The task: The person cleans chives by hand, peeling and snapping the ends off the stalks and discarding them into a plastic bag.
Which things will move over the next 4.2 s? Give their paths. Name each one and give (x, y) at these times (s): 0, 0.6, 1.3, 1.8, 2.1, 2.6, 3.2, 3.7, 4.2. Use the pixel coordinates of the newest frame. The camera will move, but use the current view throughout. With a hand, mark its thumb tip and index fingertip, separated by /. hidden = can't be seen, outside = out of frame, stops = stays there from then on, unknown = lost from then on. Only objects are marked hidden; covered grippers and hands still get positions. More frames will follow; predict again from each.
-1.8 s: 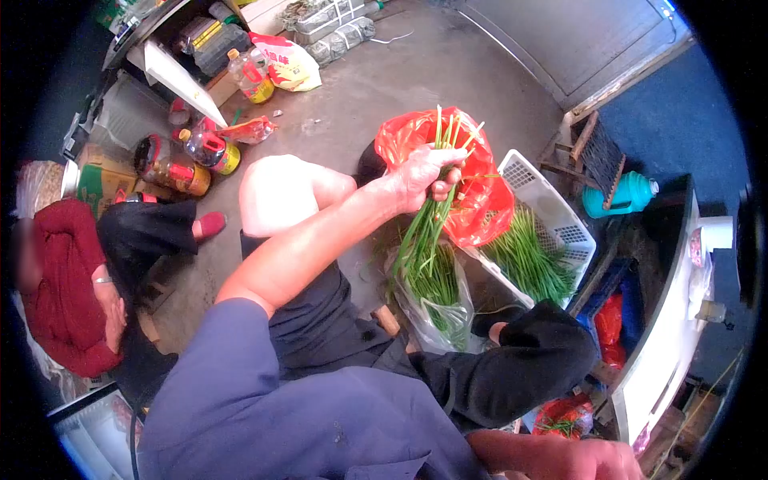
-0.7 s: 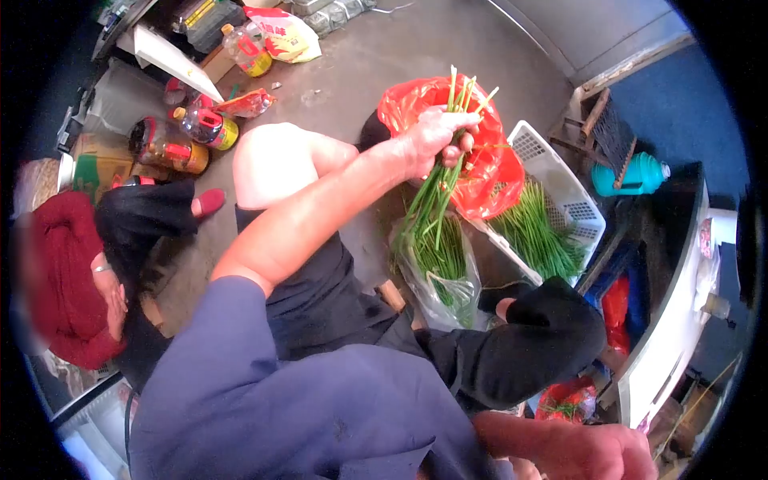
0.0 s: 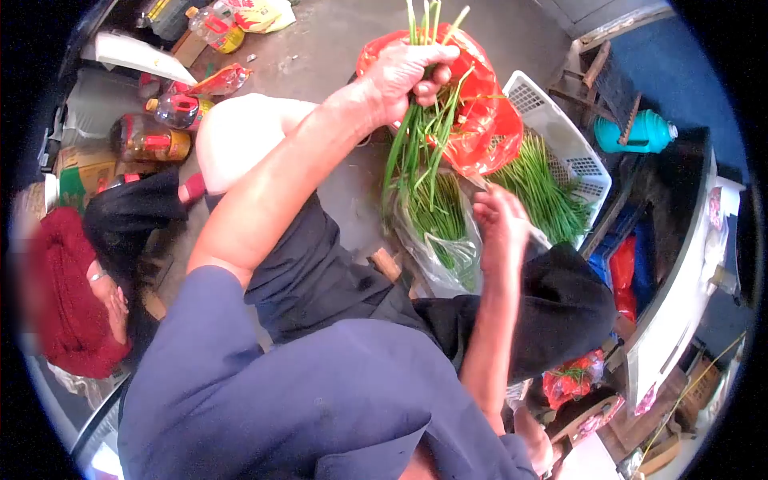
bunch of green chives: (420, 108) (408, 84) (409, 93) (423, 141) (443, 169) (439, 160) stops
single chive stalk: hidden hidden hidden (454, 230) (465, 213) (462, 193) (462, 189) (450, 183) (454, 187)
left hand: (454, 53)/(451, 59) (440, 40)/(432, 62) (446, 47)/(440, 63) (474, 130)/(471, 131) (488, 179)/(482, 177) (485, 162)/(481, 159) (482, 164)/(477, 162) (476, 166)/(471, 166) (483, 166)/(475, 167)
right hand: (498, 198)/(491, 190) (444, 183)/(449, 182) (446, 187)/(450, 182) (494, 171)/(491, 172) (509, 159)/(501, 155) (498, 152)/(488, 156) (498, 144)/(489, 150) (523, 150)/(503, 163) (508, 141)/(498, 154)

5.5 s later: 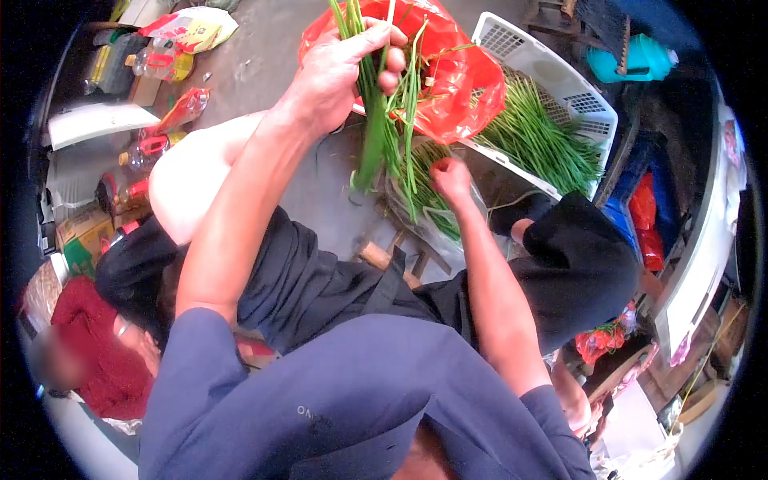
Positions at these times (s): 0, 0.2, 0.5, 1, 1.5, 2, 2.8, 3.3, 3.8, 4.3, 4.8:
bunch of green chives: (370, 86) (352, 88) (350, 89) (352, 91) (372, 117) (410, 160) (403, 144) (401, 144) (405, 144) (399, 149) (396, 141)
single chive stalk: hidden hidden hidden hidden (452, 184) (451, 183) (427, 171) (421, 171) (410, 162) (409, 159) (404, 154)
left hand: (384, 27)/(402, 42) (376, 27)/(384, 40) (367, 41)/(378, 35) (374, 41)/(387, 39) (412, 84)/(422, 76) (463, 160)/(460, 159) (452, 136)/(443, 133) (446, 134)/(436, 132) (456, 138)/(449, 139) (447, 125)/(444, 136) (441, 115)/(439, 124)
right hand: (429, 169)/(431, 170) (419, 172)/(421, 168) (410, 175)/(415, 167) (415, 167)/(419, 165) (457, 153)/(460, 152) (489, 118)/(485, 113) (458, 107)/(452, 126) (494, 101)/(476, 111) (460, 103)/(454, 122) (492, 99)/(474, 112) (484, 101)/(469, 114)

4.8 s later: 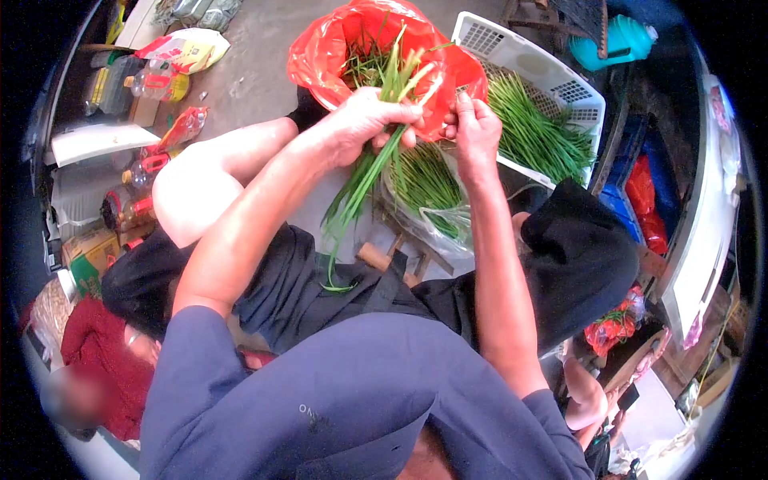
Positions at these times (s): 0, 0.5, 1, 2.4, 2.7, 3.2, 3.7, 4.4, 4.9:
bunch of green chives: (378, 138) (349, 100) (329, 89) (390, 148) (386, 143) (383, 146) stops
single chive stalk: hidden hidden hidden (424, 167) (418, 161) (410, 161) (406, 160) (398, 159) (396, 151)
left hand: (418, 110)/(417, 118) (362, 38)/(376, 52) (360, 42)/(355, 55) (439, 143)/(452, 133) (435, 131)/(434, 131) (432, 135)/(427, 136) (427, 131)/(425, 137) (428, 125)/(424, 132) (425, 123)/(419, 124)
right hand: (462, 95)/(449, 109) (412, 182)/(413, 182) (394, 194)/(400, 188) (464, 109)/(449, 105) (467, 98)/(452, 107) (443, 106)/(436, 128) (476, 92)/(457, 107) (441, 100)/(431, 121) (453, 91)/(442, 102)

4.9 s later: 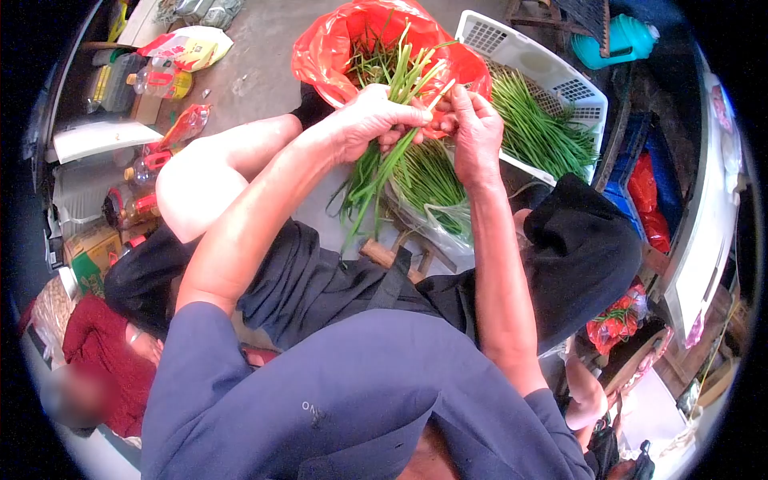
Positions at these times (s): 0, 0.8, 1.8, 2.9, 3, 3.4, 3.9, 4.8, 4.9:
bunch of green chives: (384, 138) (383, 132) (379, 130) (372, 126) (373, 127) (374, 127) (359, 106) (310, 89) (308, 89)
single chive stalk: (401, 146) (404, 137) (405, 122) (398, 115) (397, 116) (398, 116) hidden hidden hidden
left hand: (430, 118)/(424, 120) (431, 133)/(416, 125) (427, 124)/(408, 115) (414, 115)/(402, 104) (417, 117)/(403, 108) (410, 120)/(400, 111) (397, 59)/(397, 71) (320, 38)/(335, 43) (316, 37)/(330, 37)
right hand: (458, 87)/(447, 98) (443, 100)/(437, 117) (435, 90)/(427, 102) (415, 107)/(411, 118) (431, 91)/(420, 102) (436, 98)/(431, 108) (435, 100)/(431, 110) (400, 187)/(403, 181) (399, 187)/(402, 181)

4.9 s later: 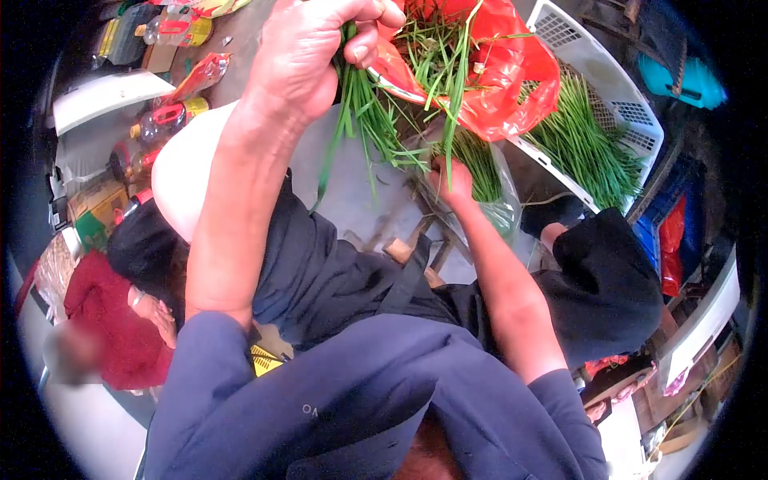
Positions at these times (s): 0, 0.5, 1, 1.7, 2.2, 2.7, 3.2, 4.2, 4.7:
bunch of green chives: (355, 78) (374, 97) (450, 173) (447, 159) (437, 152) (415, 136) (426, 143) (428, 145) (392, 93)
single chive stalk: hidden (466, 191) (477, 227) (469, 186) (456, 171) (446, 153) (449, 160) (448, 161) (412, 135)
left hand: (375, 7)/(396, 9) (422, 26)/(437, 15) (508, 180)/(509, 174) (503, 145)/(498, 141) (484, 147)/(479, 144) (471, 123)/(465, 125) (476, 109)/(477, 112) (483, 119)/(487, 127) (427, 30)/(455, 42)
right hand: (433, 172)/(437, 165) (470, 166)/(471, 164) (541, 154)/(537, 149) (516, 139)/(507, 136) (515, 131)/(509, 131) (552, 57)/(545, 54) (494, 88)/(481, 91) (520, 77)/(507, 84) (496, 70)/(495, 78)

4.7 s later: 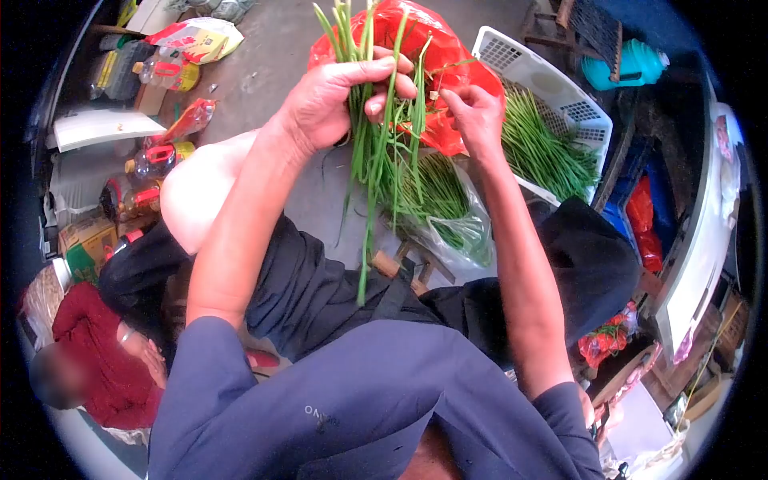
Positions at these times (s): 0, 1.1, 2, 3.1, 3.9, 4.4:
bunch of green chives: (366, 108) (291, 54) (321, 97) (337, 131) (400, 177) (399, 171)
single chive stalk: (383, 138) (322, 51) hidden hidden hidden hidden
single chive stalk: hidden hidden hidden (413, 168) (426, 191) (430, 177)
left hand: (387, 60)/(408, 67) (304, 19)/(330, 15) outside/(316, 6) (362, 58)/(375, 56) (446, 179)/(442, 173) (450, 167)/(444, 160)
right hand: (446, 92)/(447, 99) (385, 108)/(386, 108) (421, 178)/(423, 182) (445, 170)/(447, 177) (464, 159)/(452, 162) (450, 162)/(447, 165)

